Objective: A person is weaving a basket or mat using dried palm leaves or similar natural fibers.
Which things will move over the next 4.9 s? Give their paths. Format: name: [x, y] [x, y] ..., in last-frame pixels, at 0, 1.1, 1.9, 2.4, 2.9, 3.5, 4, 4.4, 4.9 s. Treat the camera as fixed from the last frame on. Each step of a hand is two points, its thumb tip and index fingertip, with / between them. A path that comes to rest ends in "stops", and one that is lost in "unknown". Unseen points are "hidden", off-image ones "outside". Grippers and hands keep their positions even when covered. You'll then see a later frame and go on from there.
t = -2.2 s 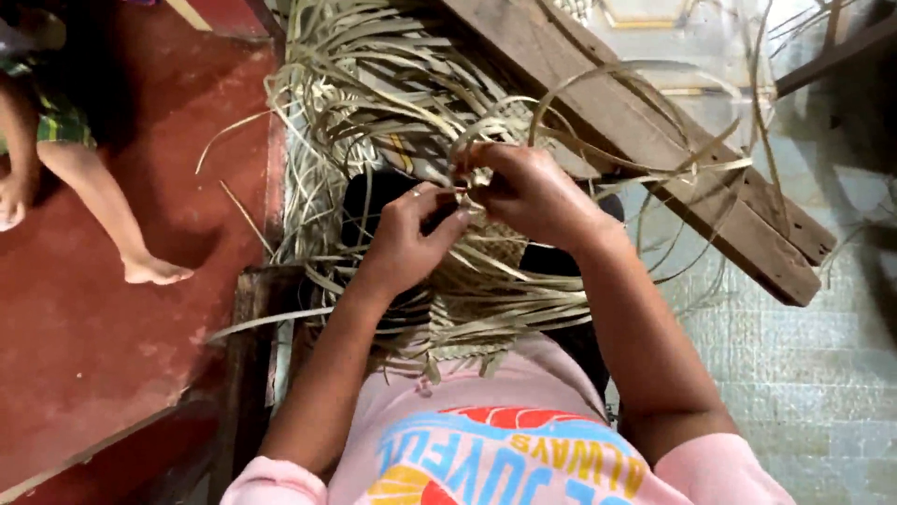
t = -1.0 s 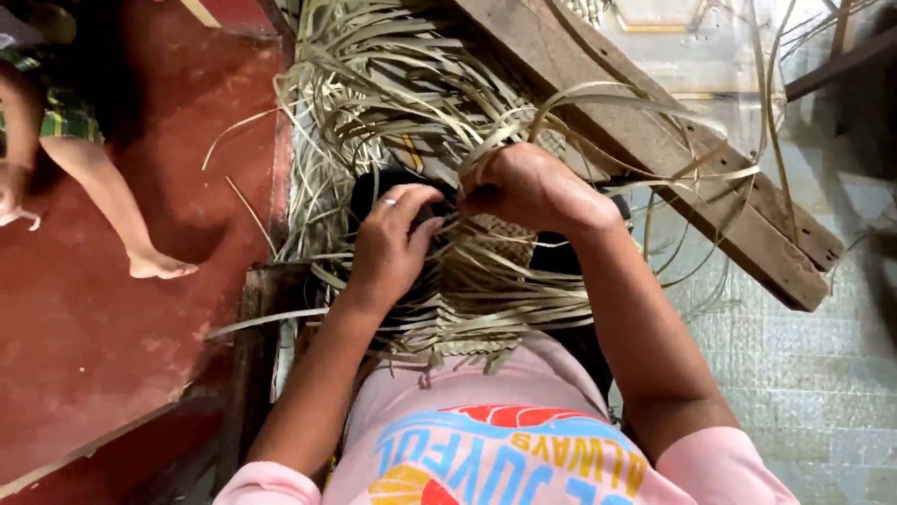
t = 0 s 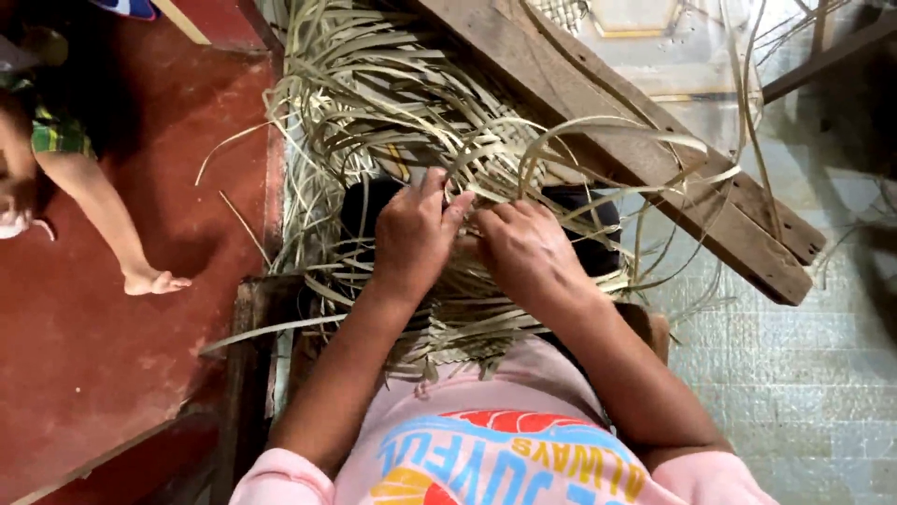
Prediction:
partly woven palm leaf mat: [469, 245] [482, 242] [498, 268] [489, 273] [496, 261] [490, 239] [486, 238] [496, 238] [524, 245]
left hand: [476, 195]/[451, 188] [523, 161]/[518, 177] [472, 172]/[490, 181] [520, 213]/[516, 197] outside [427, 157]/[446, 122] [443, 199]/[465, 153] [502, 222]/[541, 147] [510, 192]/[541, 180]
right hand: [474, 249]/[481, 231] [526, 244]/[525, 166] [808, 239]/[801, 226] [824, 304]/[820, 292] outside [682, 437]/[663, 437] [517, 201]/[519, 154] [532, 194]/[538, 184] [784, 373]/[797, 381]

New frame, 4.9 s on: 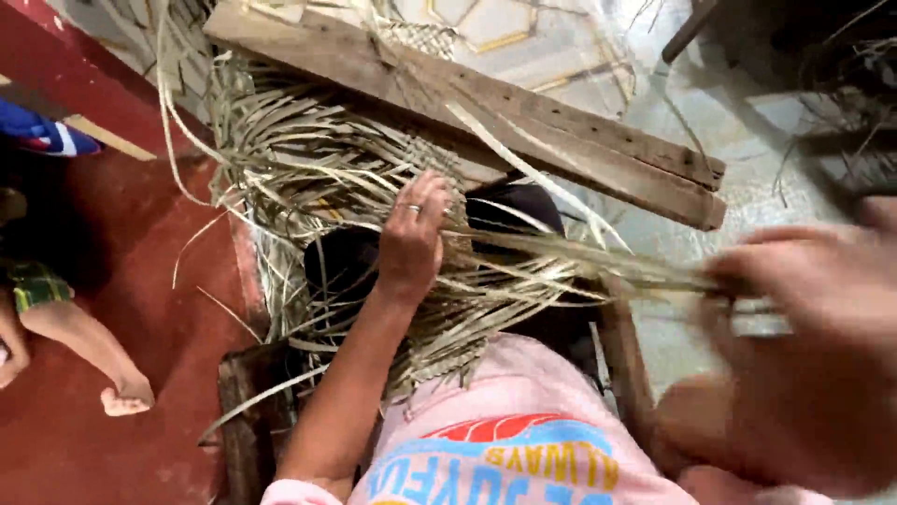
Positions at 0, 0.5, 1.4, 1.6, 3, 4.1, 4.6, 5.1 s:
partly woven palm leaf mat: [437, 247] [446, 251] [445, 250] [483, 253] [424, 267] [406, 255] stops
left hand: [428, 206]/[447, 188] [479, 210]/[491, 210] [590, 96]/[580, 104] [611, 208]/[604, 196] unknown

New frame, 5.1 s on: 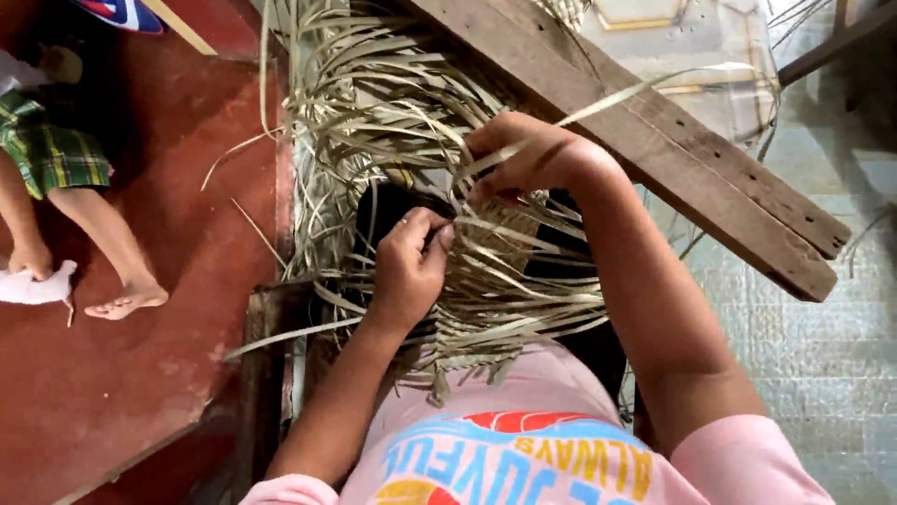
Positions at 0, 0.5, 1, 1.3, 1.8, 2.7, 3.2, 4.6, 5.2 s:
left hand: [443, 221]/[449, 233] [446, 227]/[453, 235] [448, 232]/[454, 232] [437, 243]/[432, 248] [446, 244]/[437, 234] [474, 207]/[468, 230] [472, 196]/[452, 232] [407, 169]/[405, 173] [407, 172]/[421, 163]
right hand: [471, 206]/[486, 191] [473, 201]/[489, 192] [464, 225]/[446, 207] [448, 231]/[450, 231] [446, 233]/[447, 228] [426, 96]/[446, 125] [482, 176]/[476, 162] [444, 195]/[435, 185] [452, 178]/[453, 160]

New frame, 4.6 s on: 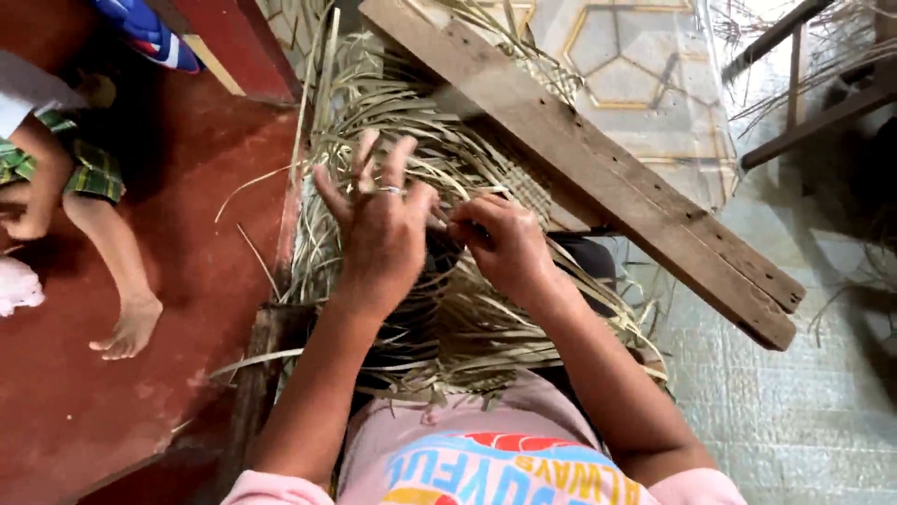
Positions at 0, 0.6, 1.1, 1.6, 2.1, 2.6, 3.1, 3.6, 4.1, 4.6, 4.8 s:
partly woven palm leaf mat: [476, 272] [480, 274] [482, 275] [476, 273] [475, 273] [479, 274] [476, 275] [477, 268] [480, 259] [487, 246] [490, 242]
left hand: [427, 202]/[425, 206] [430, 203]/[442, 197] [324, 152]/[333, 148] [425, 207]/[432, 195] [428, 221]/[453, 201] [407, 176]/[412, 177] [485, 147]/[481, 155] [392, 78]/[408, 85] [282, 67]/[249, 11] [470, 249]/[465, 256] [467, 239]/[466, 258]
right hand: [455, 229]/[449, 219] [466, 212]/[468, 198] [468, 243]/[467, 231] [458, 228]/[455, 240] [473, 233]/[470, 237] [468, 275]/[468, 283] [508, 189]/[490, 191] [510, 302]/[485, 311] [601, 128]/[603, 94] [526, 199]/[521, 188] [502, 188]/[494, 177]

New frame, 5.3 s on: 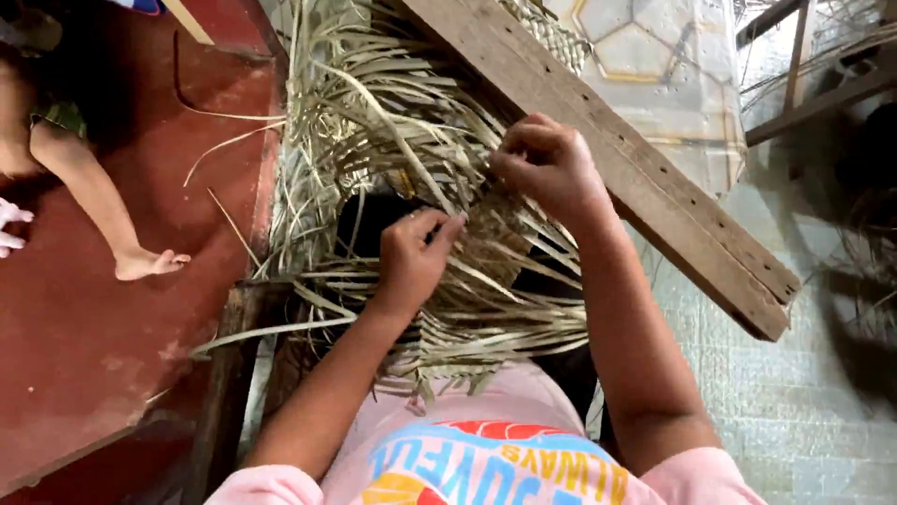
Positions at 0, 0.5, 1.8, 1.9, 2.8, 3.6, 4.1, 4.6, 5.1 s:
partly woven palm leaf mat: [479, 252] [489, 282] [475, 273] [478, 275] [476, 264] [477, 256] stops
left hand: [465, 220]/[455, 240] [465, 223]/[456, 249] [447, 245]/[441, 258] [454, 254]/[441, 261] [491, 187]/[490, 197] [455, 226]/[442, 230] [443, 245]/[436, 264] [433, 262]/[429, 272] [453, 236]/[438, 241]
right hand: [492, 172]/[499, 173] outside [496, 209]/[510, 177] [495, 211]/[510, 176] [507, 178]/[498, 171] [512, 179]/[509, 167] [517, 173]/[512, 164] stops

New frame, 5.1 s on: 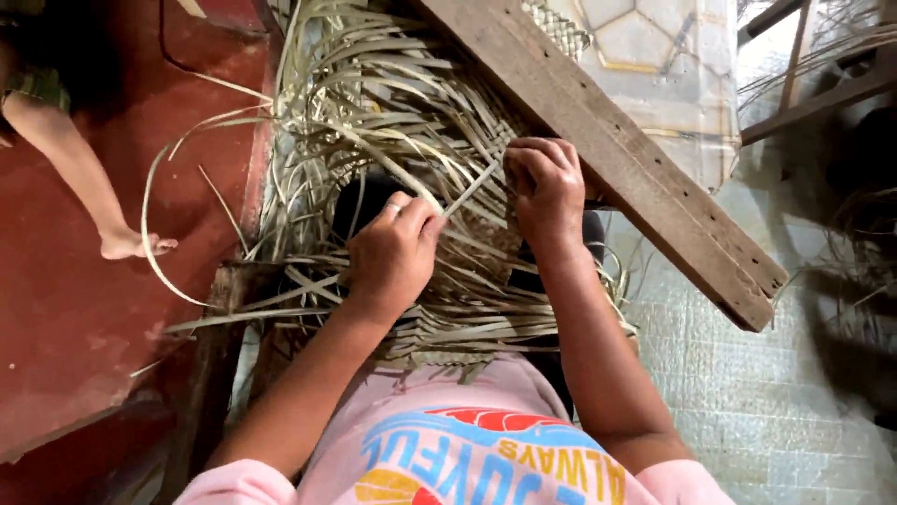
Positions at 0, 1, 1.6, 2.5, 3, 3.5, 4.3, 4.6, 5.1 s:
partly woven palm leaf mat: [471, 241] [469, 236] [463, 226] [466, 227] [461, 235] [464, 243] [465, 250] [463, 255] [460, 275]
left hand: [443, 222]/[428, 226] [438, 226]/[432, 225] [440, 228]/[430, 237] [437, 222]/[433, 234] [422, 230]/[417, 246] [422, 242]/[410, 247] [432, 230]/[425, 241] [428, 235]/[419, 243] [430, 353]/[420, 277]
right hand: [511, 158]/[509, 150] [462, 162]/[466, 154] [455, 164]/[459, 161] [492, 164]/[489, 152] [492, 163]/[492, 153] [490, 161]/[496, 152] [501, 175]/[500, 162] [468, 413]/[458, 383] [475, 372]/[469, 365]

